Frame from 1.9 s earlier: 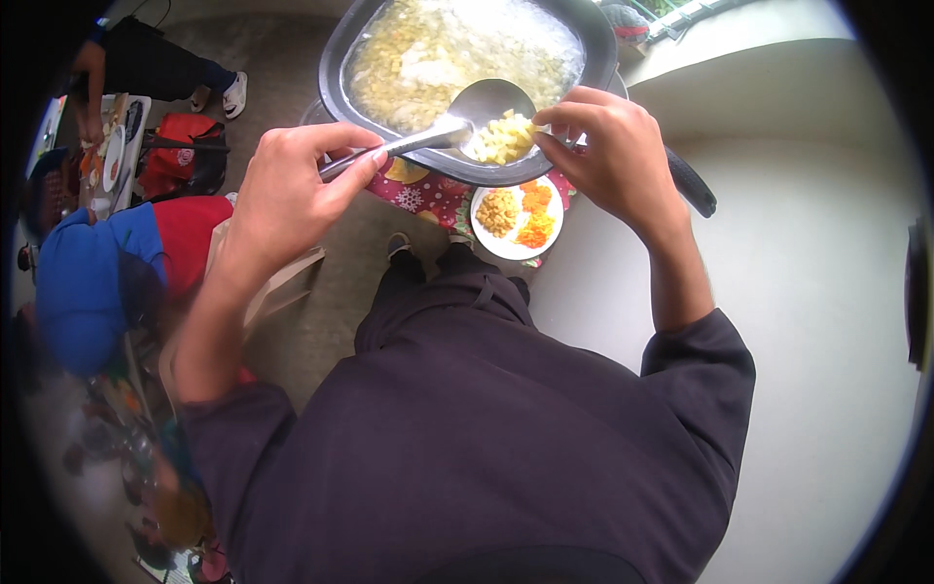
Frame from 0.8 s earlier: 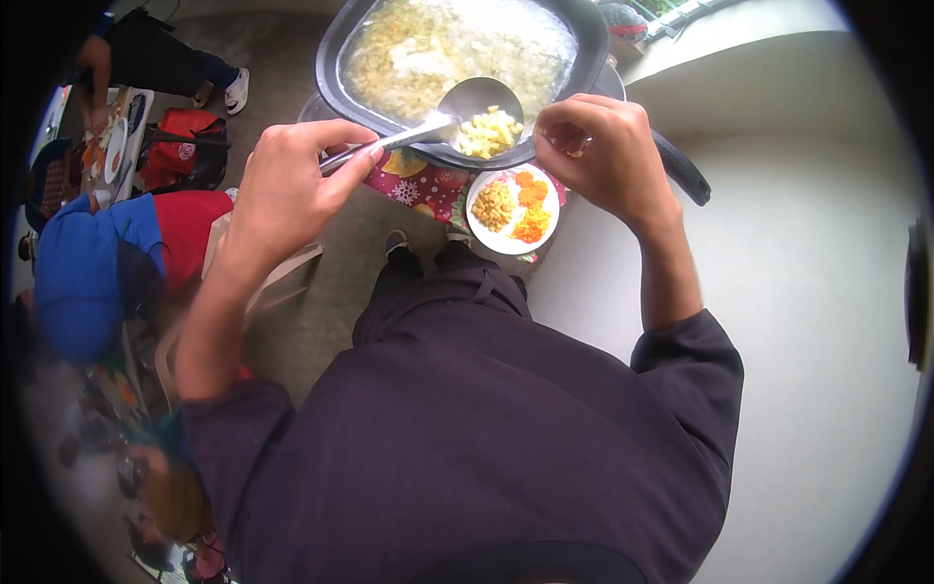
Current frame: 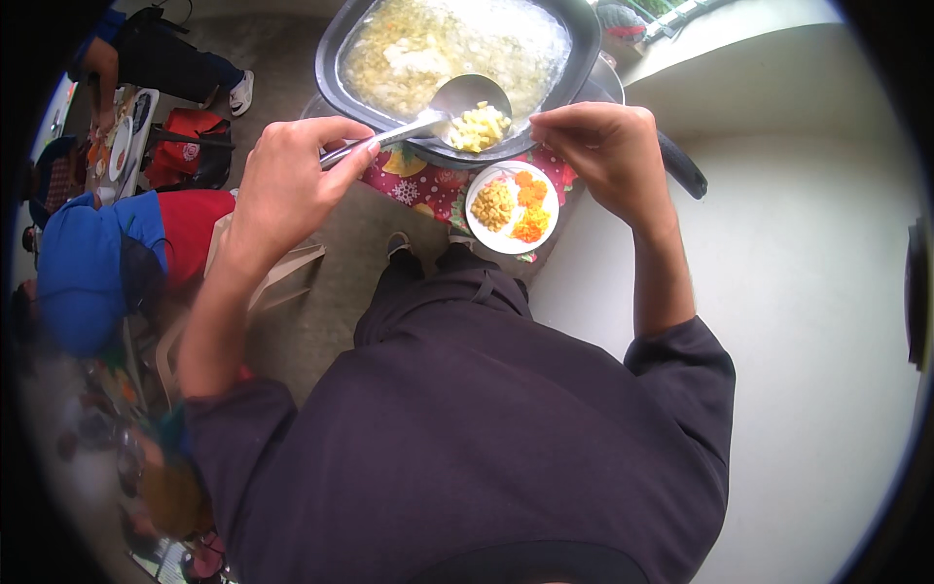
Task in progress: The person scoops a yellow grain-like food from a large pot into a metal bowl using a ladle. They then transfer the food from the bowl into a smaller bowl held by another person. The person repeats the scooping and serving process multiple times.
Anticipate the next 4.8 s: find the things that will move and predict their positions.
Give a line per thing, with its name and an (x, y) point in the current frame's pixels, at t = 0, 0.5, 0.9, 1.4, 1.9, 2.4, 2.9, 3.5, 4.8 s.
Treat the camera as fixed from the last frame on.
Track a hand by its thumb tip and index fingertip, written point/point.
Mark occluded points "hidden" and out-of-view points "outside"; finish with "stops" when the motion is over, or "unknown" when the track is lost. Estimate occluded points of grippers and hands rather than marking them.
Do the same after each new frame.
metal ladle: (426, 121) (424, 121) (424, 121) (427, 123) (427, 123) (412, 86) (414, 77) (400, 73) (303, 91)
left hand: (367, 148)/(361, 133) (366, 148)/(360, 134) (367, 149)/(361, 135) (369, 147)/(363, 133) (372, 147)/(363, 134) (367, 136)/(360, 118) (364, 133)/(358, 114) (355, 126)/(349, 103) (274, 159)/(288, 153)
right hand: (544, 134)/(539, 119) (537, 123)/(527, 111) (530, 120)/(524, 113) (527, 120)/(522, 114) (529, 126)/(516, 116) (504, 95)/(496, 86) (496, 105)/(494, 89) (489, 278)/(467, 262) (412, 267)/(420, 282)

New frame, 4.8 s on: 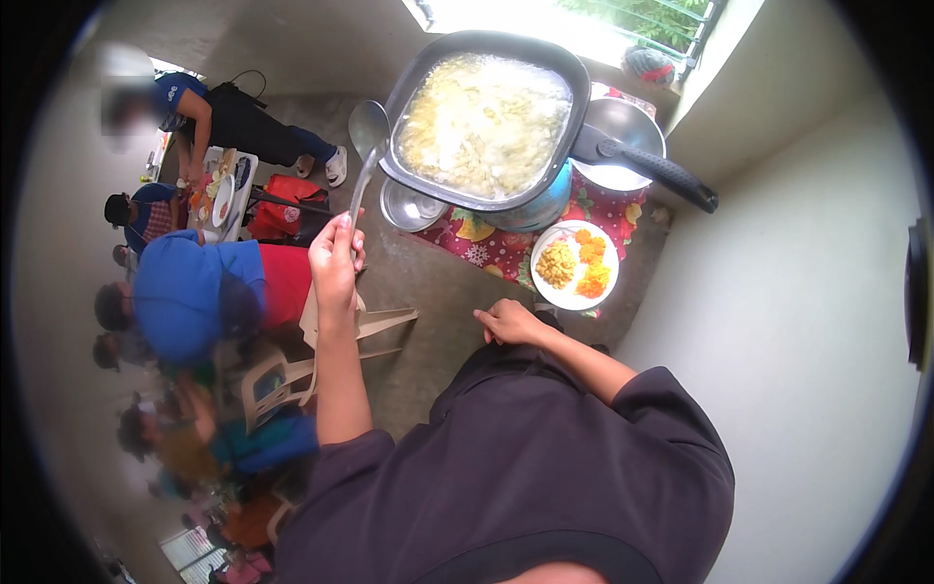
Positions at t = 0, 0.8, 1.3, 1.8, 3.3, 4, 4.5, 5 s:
metal ladle: (368, 164) (387, 288) (389, 282) (379, 257) (421, 248) (393, 201) (383, 164) (386, 159)
left hand: (348, 215)/(361, 211) (405, 331)/(406, 327) (411, 321)/(408, 318) (397, 300)/(399, 300) (406, 286)/(411, 280) (373, 249)/(369, 234) (333, 200)/(338, 181) (333, 198)/(336, 177)
right hand: (477, 317)/(485, 333) (399, 380)/(411, 362) (443, 366)/(448, 354) (480, 329)/(487, 334) (448, 299)/(455, 304) (444, 293)/(453, 303) (453, 300)/(461, 301) (467, 303)/(472, 303)

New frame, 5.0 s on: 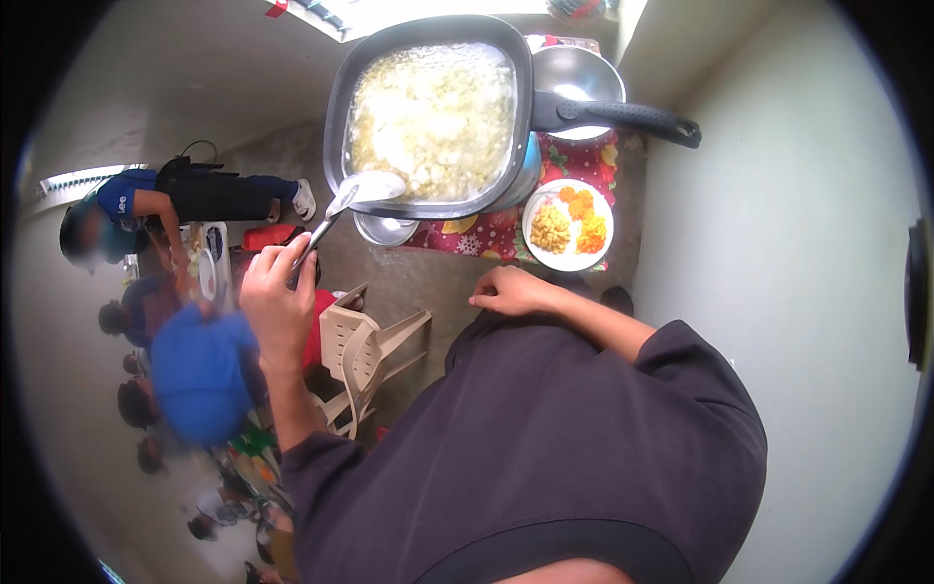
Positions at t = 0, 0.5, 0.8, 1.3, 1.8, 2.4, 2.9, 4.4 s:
metal ladle: (344, 197) (318, 187) (334, 191) (335, 192) (351, 217) (364, 197) (332, 187) (340, 64)
left hand: (307, 256)/(302, 234) (309, 250)/(303, 240) (323, 251)/(319, 242) (325, 252)/(322, 245) (325, 263)/(326, 240) (331, 244)/(334, 221) (302, 242)/(293, 222) (309, 103)/(310, 89)

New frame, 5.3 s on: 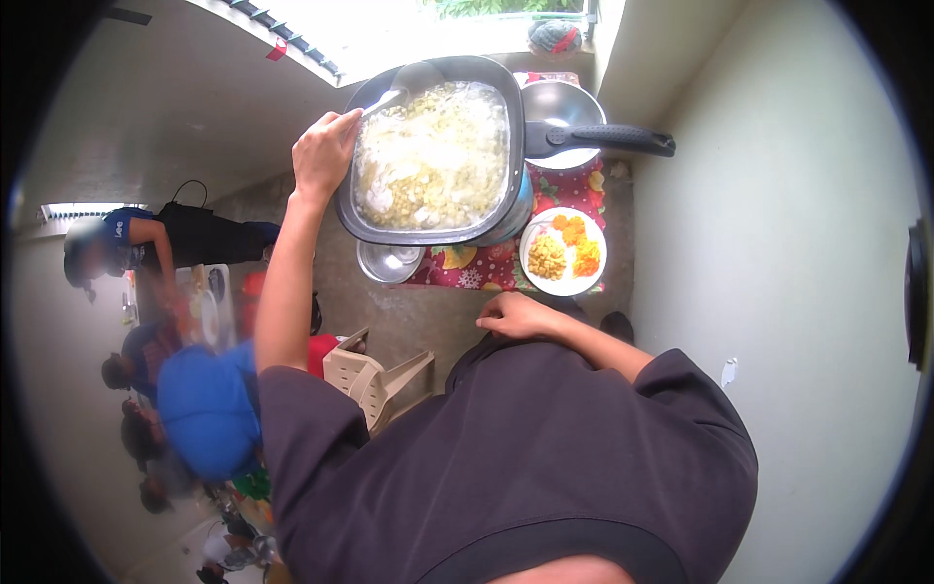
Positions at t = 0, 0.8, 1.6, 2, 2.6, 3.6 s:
metal ladle: (388, 99) (431, 180) (427, 216) (432, 225) (427, 207) (434, 212)
left hand: (357, 123)/(359, 113) (387, 193)/(392, 183) (385, 270)/(393, 244) (388, 282)/(400, 251) (378, 233)/(381, 220) (394, 243)/(396, 230)
right hand: (480, 323)/(486, 323) (480, 323)/(486, 323) (478, 323)/(485, 324) (479, 323)/(486, 323) (494, 335)/(493, 334) (524, 216)/(523, 208)

